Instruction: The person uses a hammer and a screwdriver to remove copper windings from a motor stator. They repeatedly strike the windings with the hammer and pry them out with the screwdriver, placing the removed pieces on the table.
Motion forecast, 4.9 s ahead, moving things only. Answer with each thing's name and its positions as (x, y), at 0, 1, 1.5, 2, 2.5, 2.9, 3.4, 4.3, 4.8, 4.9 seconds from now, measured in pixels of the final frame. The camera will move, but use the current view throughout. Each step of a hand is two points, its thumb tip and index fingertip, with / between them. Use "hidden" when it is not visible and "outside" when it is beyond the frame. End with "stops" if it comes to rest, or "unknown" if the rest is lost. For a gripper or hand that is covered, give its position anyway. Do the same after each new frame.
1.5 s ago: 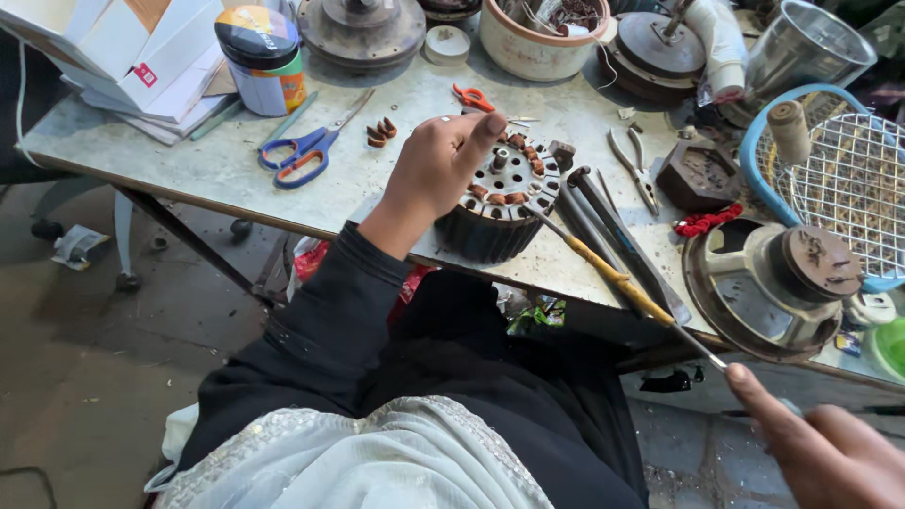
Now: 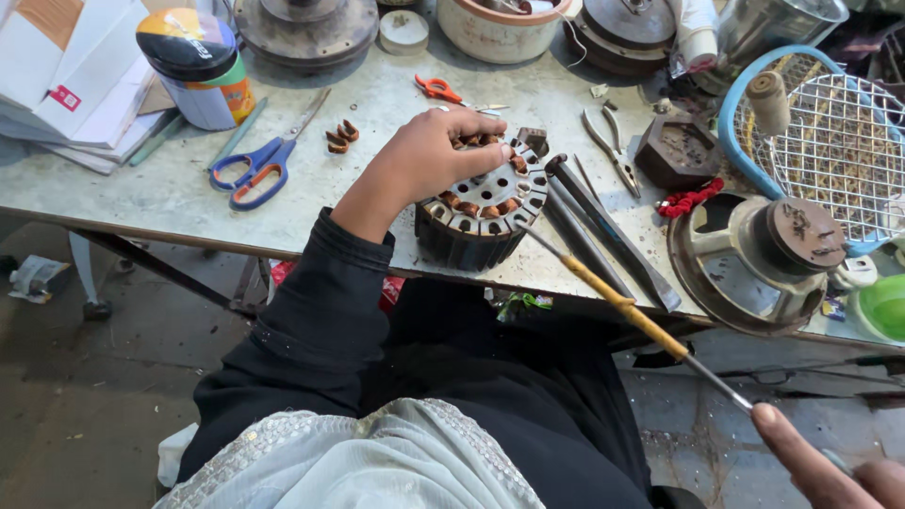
long screwdriver with yellow sleeve and green handle: (653, 331) (648, 323) (633, 320) (587, 310) (584, 293) (620, 282) (650, 289) (608, 311) (636, 298) (641, 295)
small copper coil piece: (509, 206) (509, 206) (509, 206) (516, 191) (499, 162) (503, 142) (433, 137) (342, 131) stops
left hand: (505, 155)/(501, 127) (507, 155)/(502, 125) (506, 153)/(498, 122) (497, 150)/(493, 119) (513, 190)/(499, 143) (508, 161)/(501, 122) (487, 114)/(489, 100) (505, 133)/(494, 136) (509, 139)/(484, 144) (497, 134)/(494, 139)
right hand: (796, 466)/(762, 404) (804, 460)/(745, 404) (767, 455)/(709, 396) (617, 403)/(622, 356) (613, 382)/(620, 335) (644, 380)/(664, 336) (669, 388)/(691, 339) (708, 428)/(695, 373) unknown

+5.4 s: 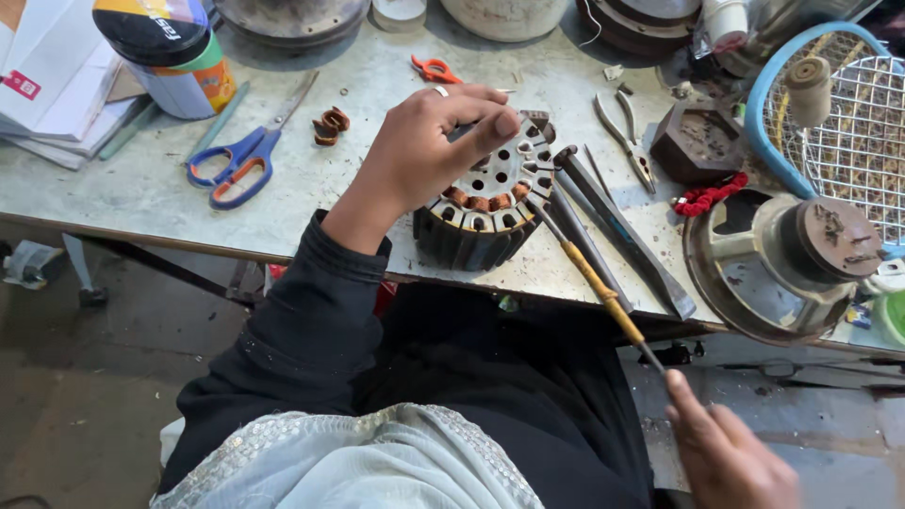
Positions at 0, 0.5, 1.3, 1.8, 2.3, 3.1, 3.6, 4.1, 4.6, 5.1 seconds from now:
long screwdriver with yellow sleeve and green handle: (619, 314) (656, 298) (650, 317) (645, 303) (638, 303) (612, 319) (633, 309) (618, 318) (621, 306) (763, 358)
round slotted motor stator with shaft and copper windings: (486, 175) (488, 179) (494, 169) (489, 170) (486, 171) (488, 185) (479, 182) (469, 171) (467, 189) (482, 199)
left hand: (509, 134)/(506, 125) (522, 122)/(500, 122) (518, 112)/(502, 137) (520, 108)/(505, 132) (520, 119)/(481, 142) (522, 115)/(512, 121) (518, 115)/(520, 133) (516, 115)/(519, 136) (524, 128)/(516, 128) (477, 262)/(496, 109)
right hand: (670, 417)/(675, 371) (821, 438)/(758, 369) (774, 446)/(740, 382) (753, 429)/(727, 359) (768, 427)/(722, 363) (678, 440)/(660, 367) (713, 430)/(702, 353) (673, 429)/(672, 360) (689, 426)/(680, 352) (820, 507)/(838, 442)

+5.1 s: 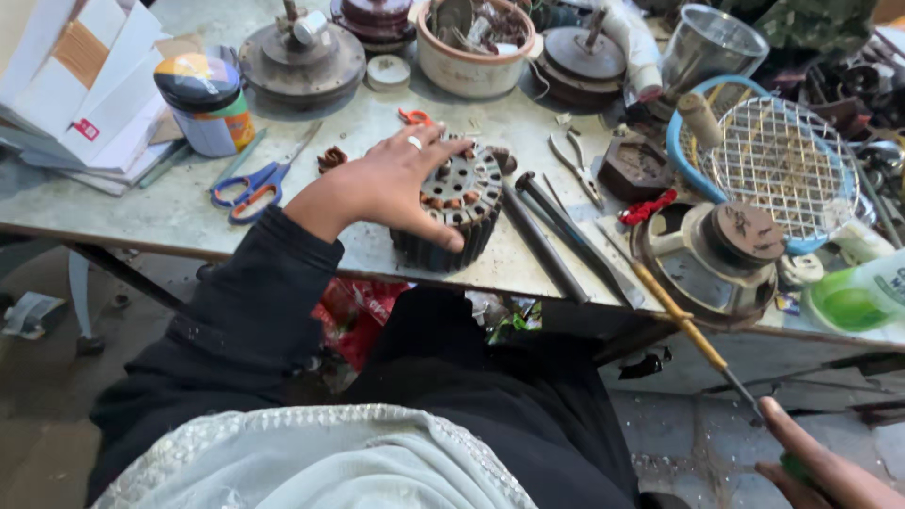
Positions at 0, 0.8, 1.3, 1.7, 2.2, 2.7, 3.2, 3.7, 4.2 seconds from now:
long screwdriver with yellow sleeve and green handle: (700, 341) (686, 352) (667, 353) (663, 354) (659, 357) (666, 356) (659, 356) (619, 334) (584, 297)
round slotted motor stator with shaft and copper windings: (451, 181) (423, 118) (421, 115) (417, 111) (421, 111) (439, 121) (469, 158) (455, 174) (464, 179)
left hand: (453, 248)/(465, 137) (401, 106)/(436, 87) (390, 91)/(424, 88) (384, 86)/(421, 84) (398, 88)/(425, 92) (440, 109)/(450, 112) (487, 203)/(468, 126) (497, 199)/(449, 130) (492, 144)/(475, 152)
right hand: (763, 468)/(765, 402) (754, 470)/(763, 410) (741, 469)/(747, 411) (731, 469)/(739, 412) (734, 468)/(736, 409) (745, 477)/(746, 411) (743, 473)/(738, 408) (699, 445)/(692, 374) (664, 403)/(652, 342)

